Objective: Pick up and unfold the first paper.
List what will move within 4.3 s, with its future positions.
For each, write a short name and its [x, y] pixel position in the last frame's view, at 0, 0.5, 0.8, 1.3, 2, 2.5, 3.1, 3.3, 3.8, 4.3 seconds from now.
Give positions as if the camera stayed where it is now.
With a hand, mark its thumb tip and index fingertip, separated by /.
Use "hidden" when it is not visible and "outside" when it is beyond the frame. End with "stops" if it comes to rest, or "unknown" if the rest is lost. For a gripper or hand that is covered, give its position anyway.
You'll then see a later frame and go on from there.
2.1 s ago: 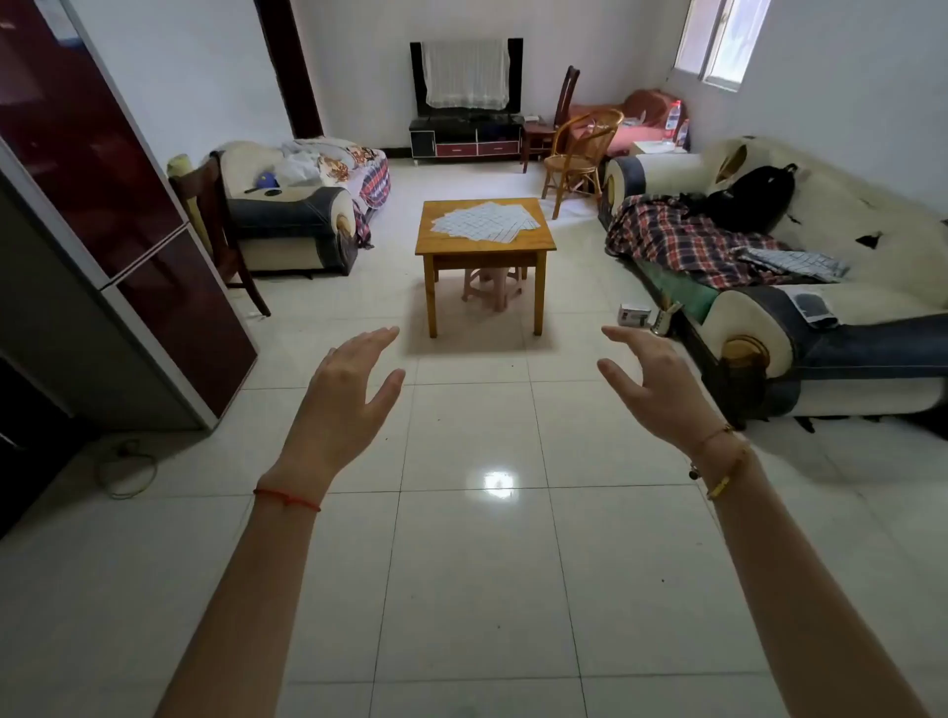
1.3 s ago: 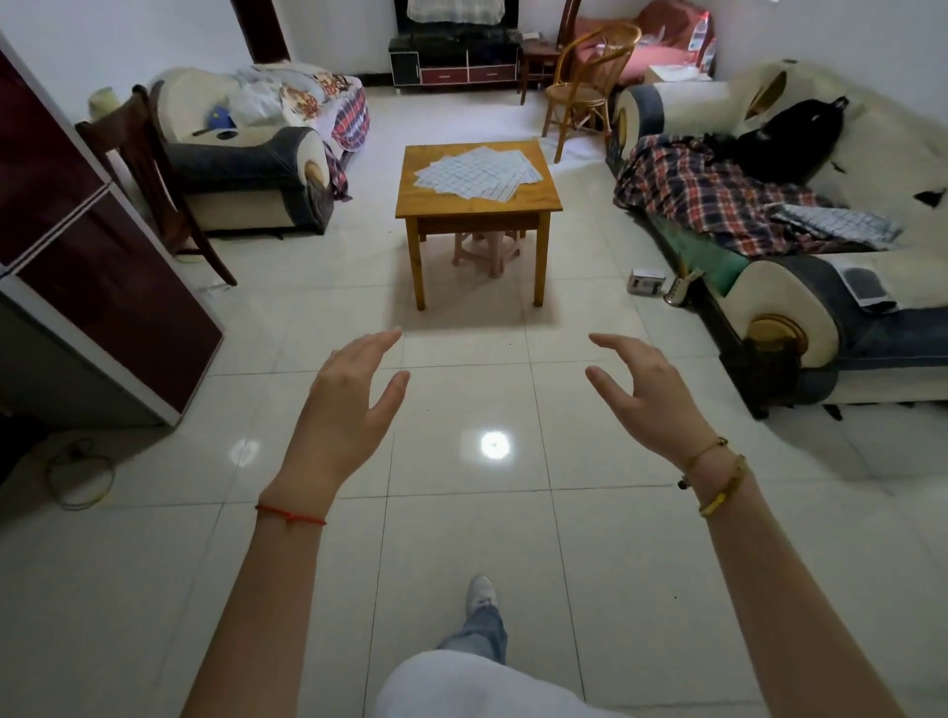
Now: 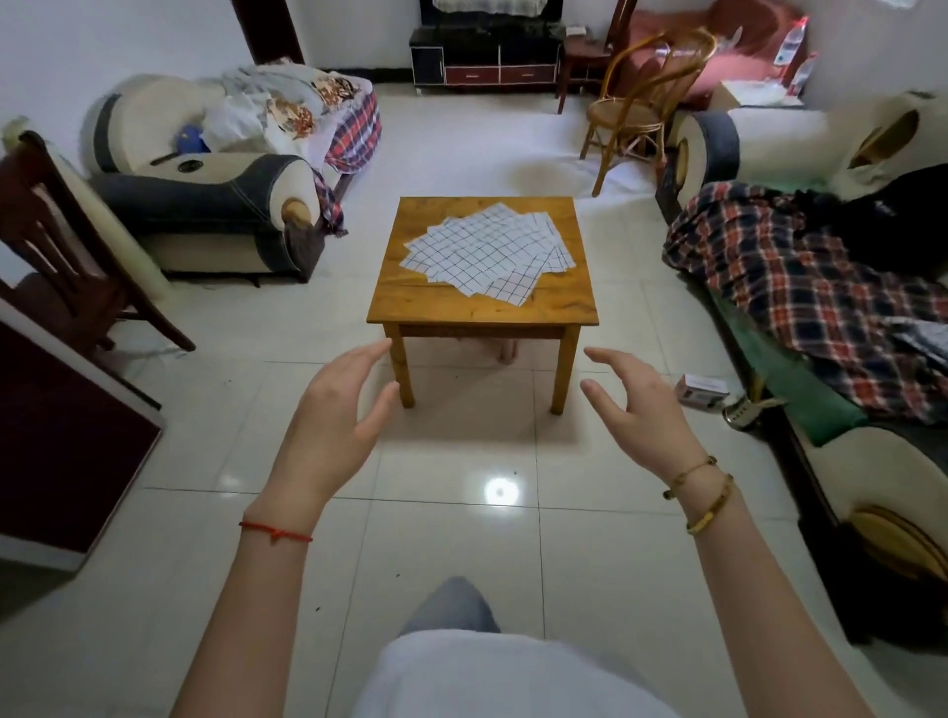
white grid-patterned paper: [478, 247] [478, 247] [478, 247] [478, 247] [478, 247] [478, 247] [480, 241] [480, 240] [479, 227] [472, 207]
left hand: [395, 383]/[389, 336] [422, 243]/[417, 218] [429, 175]/[428, 157] [435, 168]/[438, 156] [420, 201]/[423, 194] [410, 224]/[417, 222] [404, 246]/[411, 244] [408, 246]/[412, 244] [415, 234]/[415, 235] [415, 191]/[415, 192]
right hand: [582, 380]/[585, 347] [533, 252]/[534, 236] [517, 190]/[521, 180] [515, 181]/[515, 174] [474, 220]/[477, 220] [460, 258]/[464, 257] [462, 284]/[461, 280] [462, 278]/[460, 276] [470, 234]/[475, 232] [489, 201]/[487, 204]

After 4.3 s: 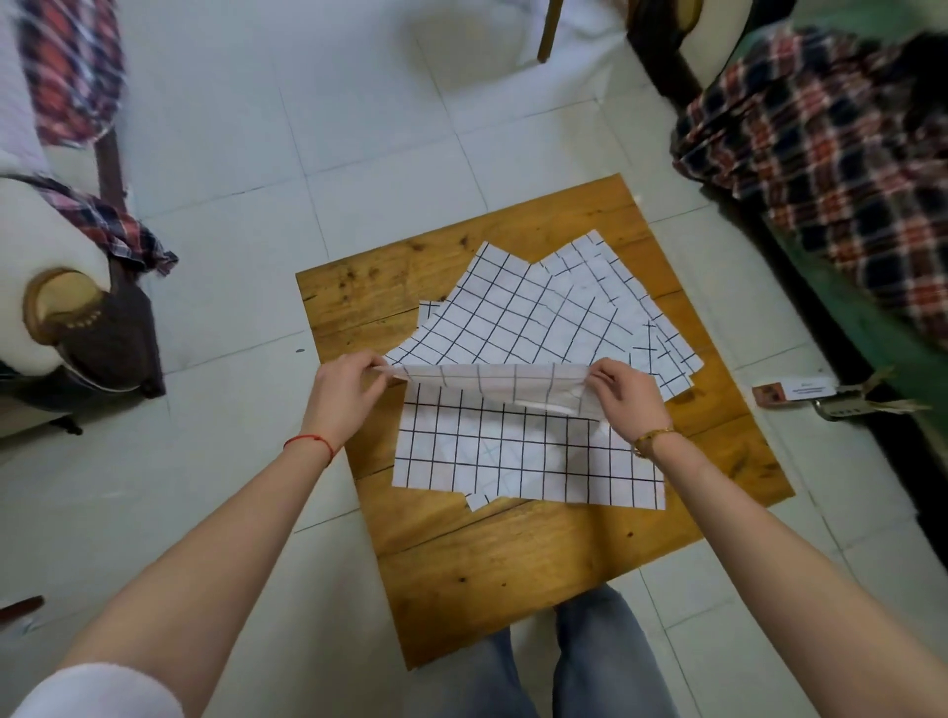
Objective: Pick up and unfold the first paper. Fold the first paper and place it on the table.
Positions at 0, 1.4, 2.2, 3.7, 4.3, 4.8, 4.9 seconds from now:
white grid-patterned paper: [511, 338] [637, 401] [555, 417] [537, 409] [527, 415] stops
left hand: [389, 371]/[388, 369] [576, 524]/[572, 499] [402, 321]/[414, 315] [475, 479]/[482, 471] [431, 393]/[430, 402] [435, 377]/[435, 394] [433, 379]/[432, 397]
right hand: [592, 376]/[588, 384] [932, 345]/[905, 352] [678, 235]/[701, 248] [651, 407]/[632, 403] [610, 332]/[609, 336] [598, 334]/[602, 334] [602, 329]/[604, 329]

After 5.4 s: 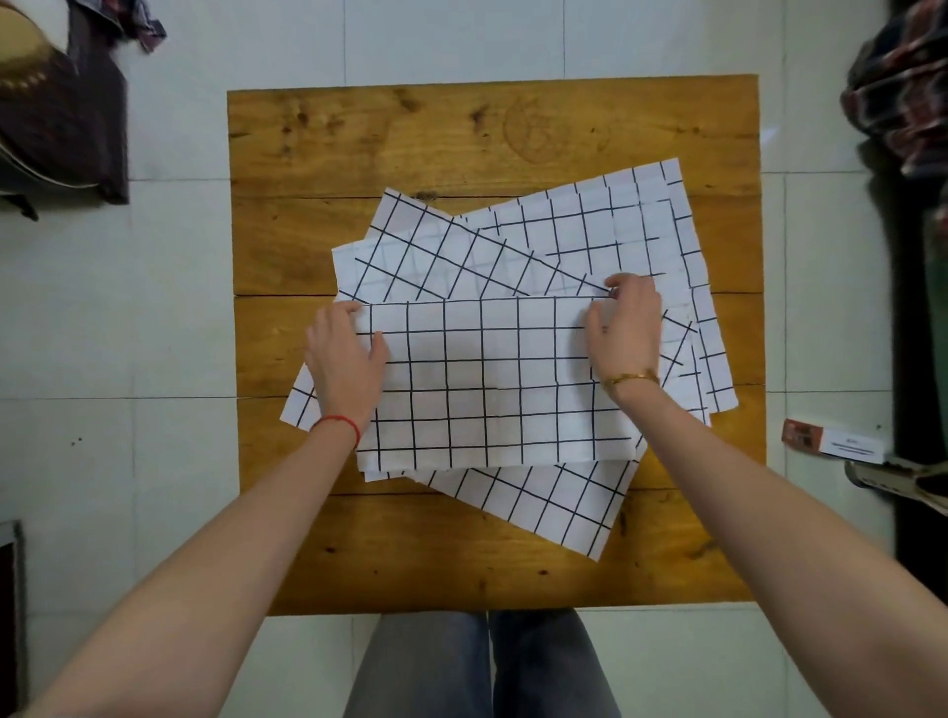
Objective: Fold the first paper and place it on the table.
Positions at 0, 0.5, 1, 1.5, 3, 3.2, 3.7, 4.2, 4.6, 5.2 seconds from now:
white grid-patterned paper: [496, 382] [499, 382] [499, 381] [495, 386] [454, 390] [469, 391] [510, 393] stops
left hand: [379, 332]/[361, 309] [401, 364]/[384, 311] [404, 366]/[384, 312] [405, 368]/[384, 314] [361, 376]/[337, 339] [416, 376]/[407, 334] [548, 405]/[538, 358] [449, 381]/[453, 318] [459, 375]/[458, 308] [456, 375]/[459, 317]
right hand: [598, 302]/[607, 284] [435, 350]/[422, 303] [444, 353]/[437, 310] [590, 343]/[602, 304] [464, 420]/[466, 363] [451, 415]/[457, 357] [591, 386]/[592, 363] [520, 367]/[519, 330] [488, 359]/[485, 311] [525, 357]/[525, 321]

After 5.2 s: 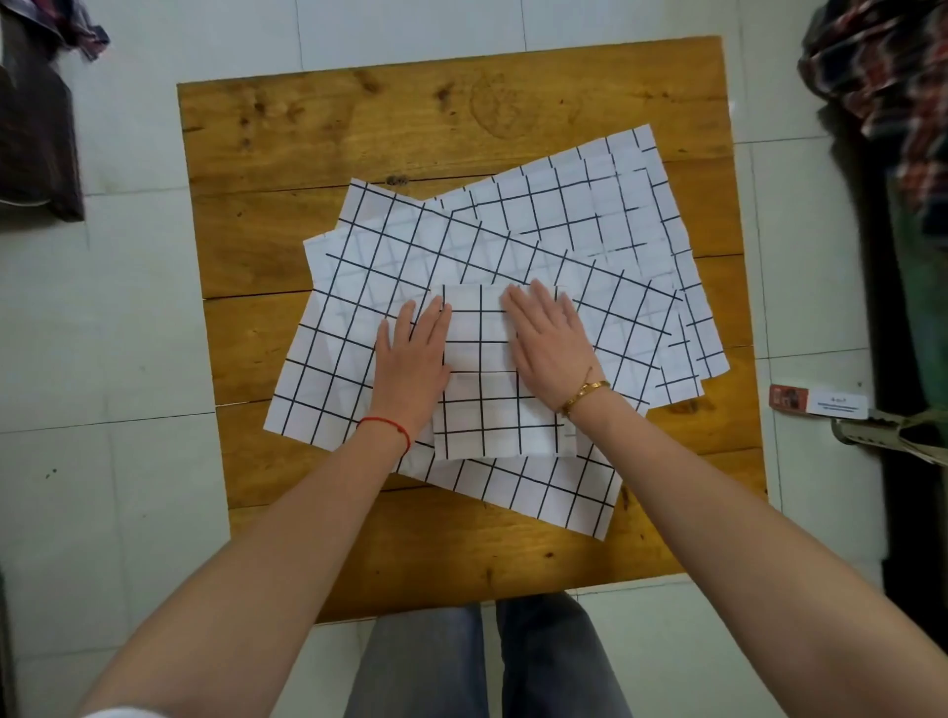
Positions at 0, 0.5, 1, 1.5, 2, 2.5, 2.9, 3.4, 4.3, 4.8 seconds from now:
white grid-patterned paper: [501, 372] [496, 376] [496, 376] [501, 372] [504, 367] [507, 381] [522, 396] [493, 385] stops
left hand: [445, 362]/[442, 302] [433, 452]/[435, 403] [437, 463]/[440, 431] [439, 392]/[425, 382] [447, 385]/[433, 377] [429, 389]/[427, 379] [429, 398]/[423, 387] [435, 389]/[414, 357] [435, 414]/[422, 350] [445, 457]/[433, 403]
right hand: [514, 335]/[511, 300] [491, 353]/[487, 311] [505, 349]/[501, 304] [555, 378]/[573, 378] [556, 369]/[573, 372] [589, 362]/[592, 365] [617, 357]/[617, 366] [564, 347]/[565, 340] [543, 384]/[544, 342] [494, 431]/[487, 390]

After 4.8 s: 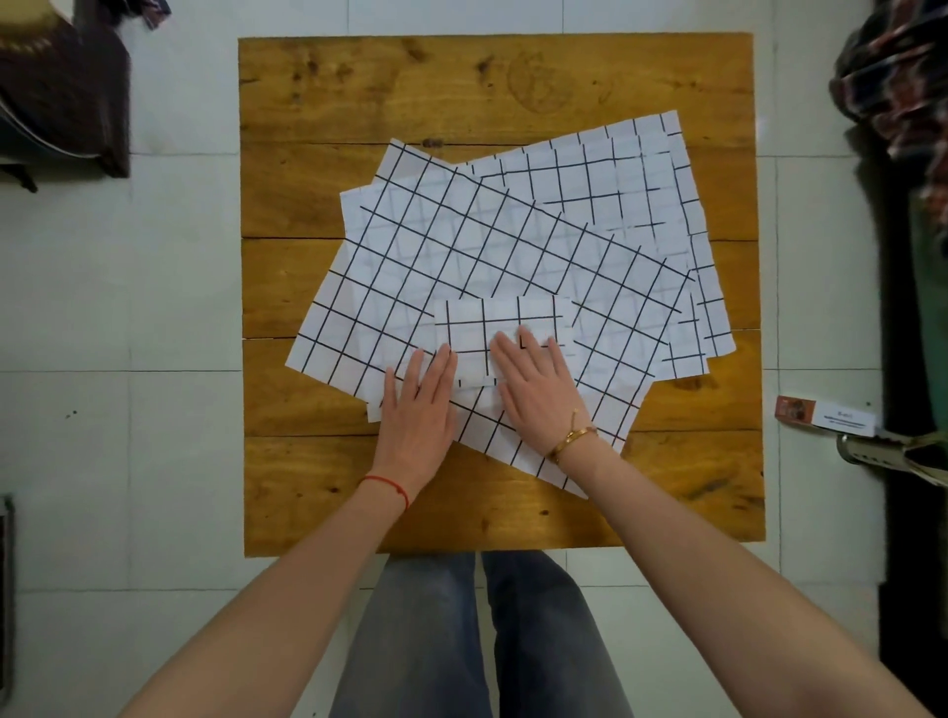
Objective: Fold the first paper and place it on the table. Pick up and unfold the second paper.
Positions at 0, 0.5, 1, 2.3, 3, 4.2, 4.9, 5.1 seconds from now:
white grid-patterned paper: [504, 339] [506, 342] [506, 343] [478, 390] [317, 476] [294, 493] stops
white grid-patterned paper: [490, 284] [490, 284] [490, 284] [490, 284] [490, 284] [508, 305] [553, 301] [555, 305]
left hand: [454, 406]/[447, 351] [454, 424]/[442, 377] [452, 382]/[432, 372] [454, 401]/[454, 411] [273, 457]/[267, 445] [311, 394]/[318, 344] [366, 391]/[391, 355] [360, 408]/[395, 377]
right hand: [504, 383]/[499, 346] [547, 417]/[543, 379] [552, 324]/[553, 317] [517, 384]/[512, 368] [350, 490]/[361, 492] [421, 419]/[435, 378] [435, 391]/[452, 372] [392, 404]/[410, 388]

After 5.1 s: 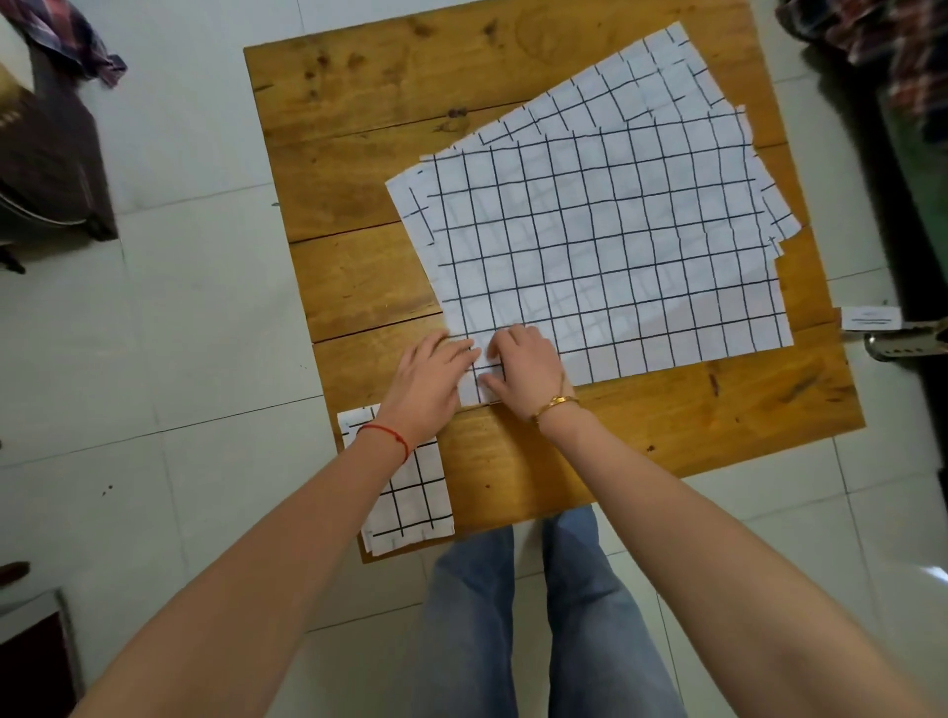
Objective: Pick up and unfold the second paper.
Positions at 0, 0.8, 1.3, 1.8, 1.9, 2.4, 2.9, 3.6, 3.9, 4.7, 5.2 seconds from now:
white grid-patterned paper: [604, 249] [608, 245] [630, 233] [673, 229] [684, 215] [734, 140] [782, 60] [788, 92] [720, 117] [611, 204] [596, 198]
left hand: [449, 383]/[476, 346] [510, 338]/[510, 333] [576, 292]/[563, 295] [578, 152]/[572, 157] [600, 115]/[591, 122] outside unknown
right hand: [480, 372]/[493, 353] [575, 356]/[577, 358] [634, 299]/[631, 306] outside outside outside outside outside outside outside [823, 141]/[768, 126]

